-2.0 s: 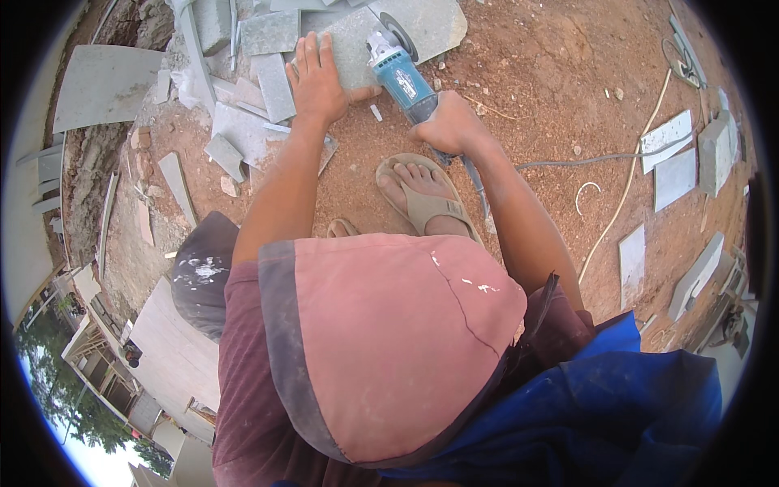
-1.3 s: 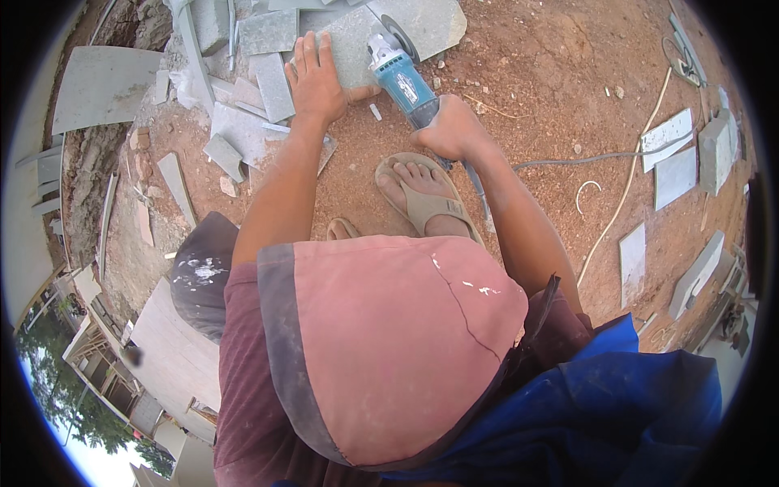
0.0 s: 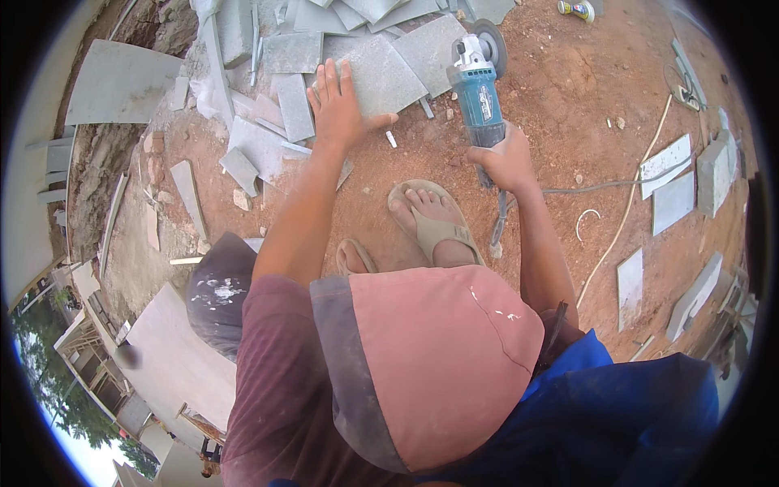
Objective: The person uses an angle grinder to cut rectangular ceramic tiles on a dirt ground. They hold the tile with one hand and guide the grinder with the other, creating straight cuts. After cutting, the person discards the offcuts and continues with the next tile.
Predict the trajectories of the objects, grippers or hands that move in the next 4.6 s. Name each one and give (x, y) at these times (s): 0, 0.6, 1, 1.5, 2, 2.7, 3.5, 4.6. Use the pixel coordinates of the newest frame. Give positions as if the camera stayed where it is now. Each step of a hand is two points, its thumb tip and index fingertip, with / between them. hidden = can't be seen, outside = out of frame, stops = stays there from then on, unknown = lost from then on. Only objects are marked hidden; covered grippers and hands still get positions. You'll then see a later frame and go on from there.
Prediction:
teal angle grinder: (478, 95) (510, 84) (506, 86) (525, 97) (525, 110) hidden hidden hidden
square grey tile: (377, 79) (382, 78) (382, 78) (382, 78) (379, 78) (197, 247) (292, 300) (272, 255)
left hand: (396, 119)/(340, 63) (483, 178)/(473, 160) (475, 172)/(472, 158) (416, 119)/(379, 54) (393, 121)/(373, 48) (243, 239)/(179, 223) (342, 291)/(297, 292) (321, 247)/(273, 229)
right hand: (470, 153)/(481, 138) (481, 127)/(492, 123) (477, 128)/(489, 123) (497, 133)/(517, 131) (508, 147)/(536, 148) unknown

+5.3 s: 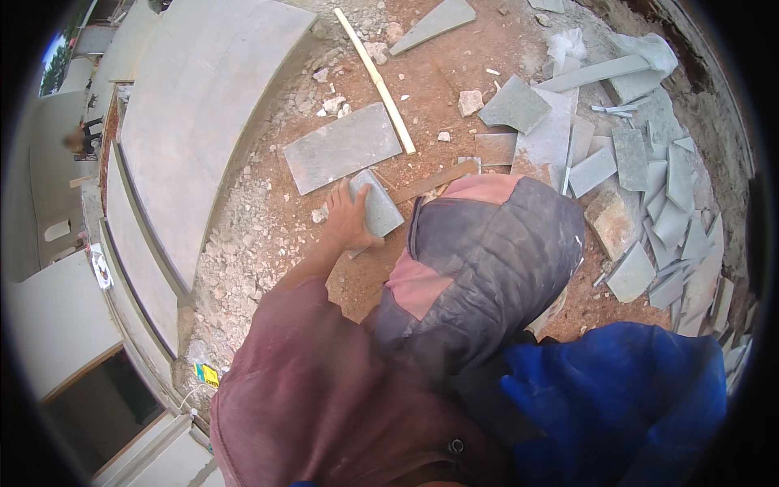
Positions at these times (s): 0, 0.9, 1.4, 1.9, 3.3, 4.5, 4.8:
teal angle grinder: hidden hidden (618, 334) (609, 336) (593, 335) stops
square grey tile: (371, 207) (335, 246) (335, 246) (335, 246) hidden hidden hidden
long rectangular grey tile: (342, 147) (352, 141) (347, 139) (477, 79) (619, 248) (603, 233) (608, 238)
left hand: (379, 239)/(365, 182) (332, 184)/(320, 125) (327, 184)/(316, 118) (424, 137)/(425, 54) (584, 248)/(632, 225) (595, 179)/(592, 166) (603, 184)/(613, 171)
right hand: (619, 363)/(622, 379) (604, 363)/(609, 379) (594, 360)/(599, 376) (581, 348)/(587, 364) (567, 335)/(572, 351) stops

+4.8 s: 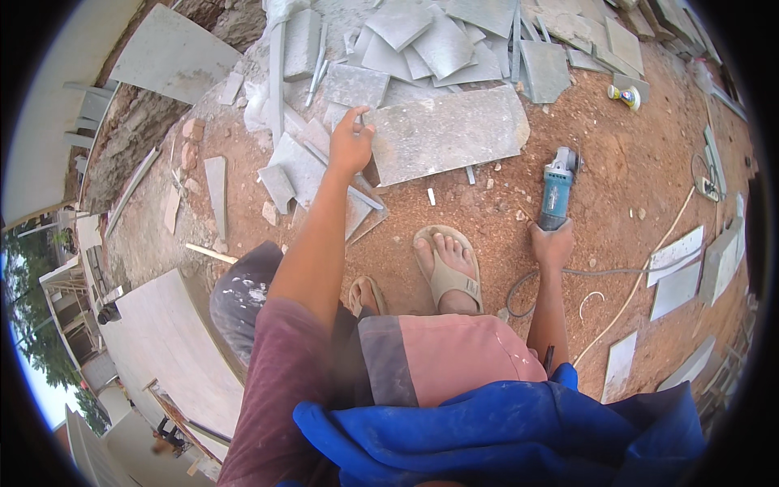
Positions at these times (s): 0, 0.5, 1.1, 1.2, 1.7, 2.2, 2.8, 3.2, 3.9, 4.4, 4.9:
teal angle grinder: (557, 190) (557, 192) (558, 194) (559, 195) (558, 193) (556, 192) (557, 174) (546, 170) (545, 160) (467, 131) (427, 127)
left hand: (370, 128)/(365, 108) (383, 128)/(379, 106) (401, 134)/(395, 106) (401, 134)/(394, 105) (400, 133)/(390, 105) (396, 131)/(381, 102) (514, 255)/(509, 231) (502, 250)/(501, 224) (511, 243)/(510, 242) (419, 170)/(394, 116) (410, 176)/(392, 121)
right hand: (534, 224)/(559, 223) (535, 225)/(560, 224) (535, 226)/(561, 225) (536, 226)/(561, 225) (535, 225)/(559, 226) (534, 225)/(558, 225) (525, 214)/(535, 208) (511, 208)/(522, 204) (511, 199)/(525, 196) (454, 185)/(475, 172) (423, 181)/(450, 166)

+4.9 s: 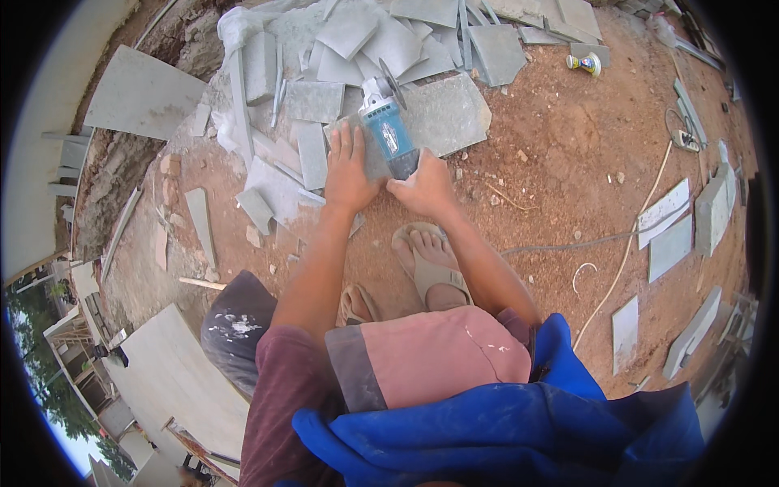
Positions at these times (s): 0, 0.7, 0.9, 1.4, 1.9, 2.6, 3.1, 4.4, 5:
teal angle grinder: (388, 128) (386, 128) (386, 128) (386, 126) (386, 127) (388, 130) (389, 136) (398, 155) (402, 163)
right hand: (392, 181)/(417, 163) (389, 181)/(416, 161) (390, 180)/(416, 161) (388, 178)/(412, 160) (391, 180)/(416, 162) (391, 184)/(417, 165) (393, 190)/(419, 171) (405, 210)/(427, 193) (409, 217)/(430, 200)

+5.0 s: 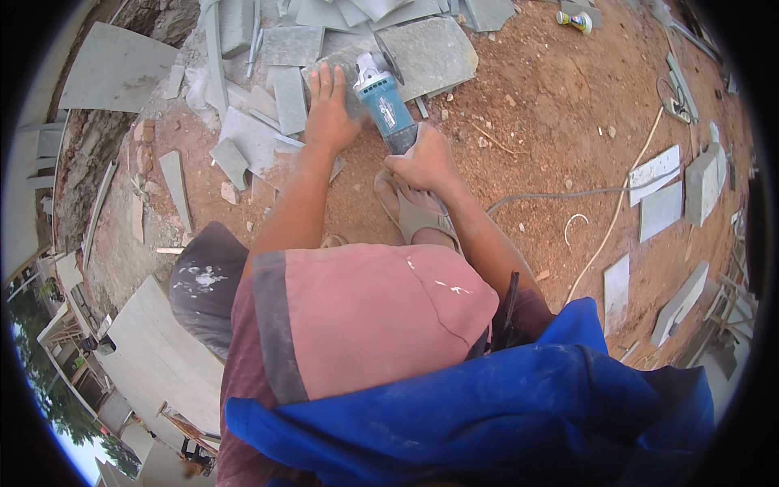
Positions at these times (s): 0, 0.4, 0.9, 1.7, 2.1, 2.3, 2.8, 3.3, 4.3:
teal angle grinder: (385, 103) (387, 109) (391, 114) (396, 123) (398, 127) (399, 130) (402, 134) (404, 139) (403, 132)
right hand: (393, 159)/(414, 142) (396, 166)/(417, 149) (396, 172)/(420, 156) (404, 179)/(423, 164) (406, 181)/(426, 167) (405, 182)/(427, 168) (407, 189)/(429, 172) (409, 195)/(428, 177) (406, 188)/(425, 172)

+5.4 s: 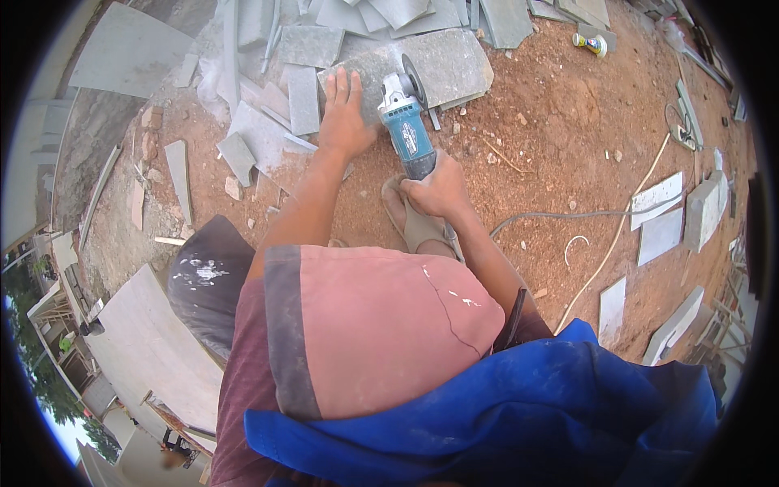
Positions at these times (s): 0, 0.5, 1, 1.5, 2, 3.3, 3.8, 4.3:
teal angle grinder: (405, 125) (403, 118) (400, 111) (397, 104) (392, 93) (387, 78) (384, 72) (380, 63)
right hand: (405, 181)/(426, 165) (404, 173)/(425, 154) (403, 165)/(423, 148) (401, 157)/(421, 141) (397, 146)/(417, 129) (391, 132)/(413, 121) (388, 127)/(409, 116) (385, 116)/(407, 104)

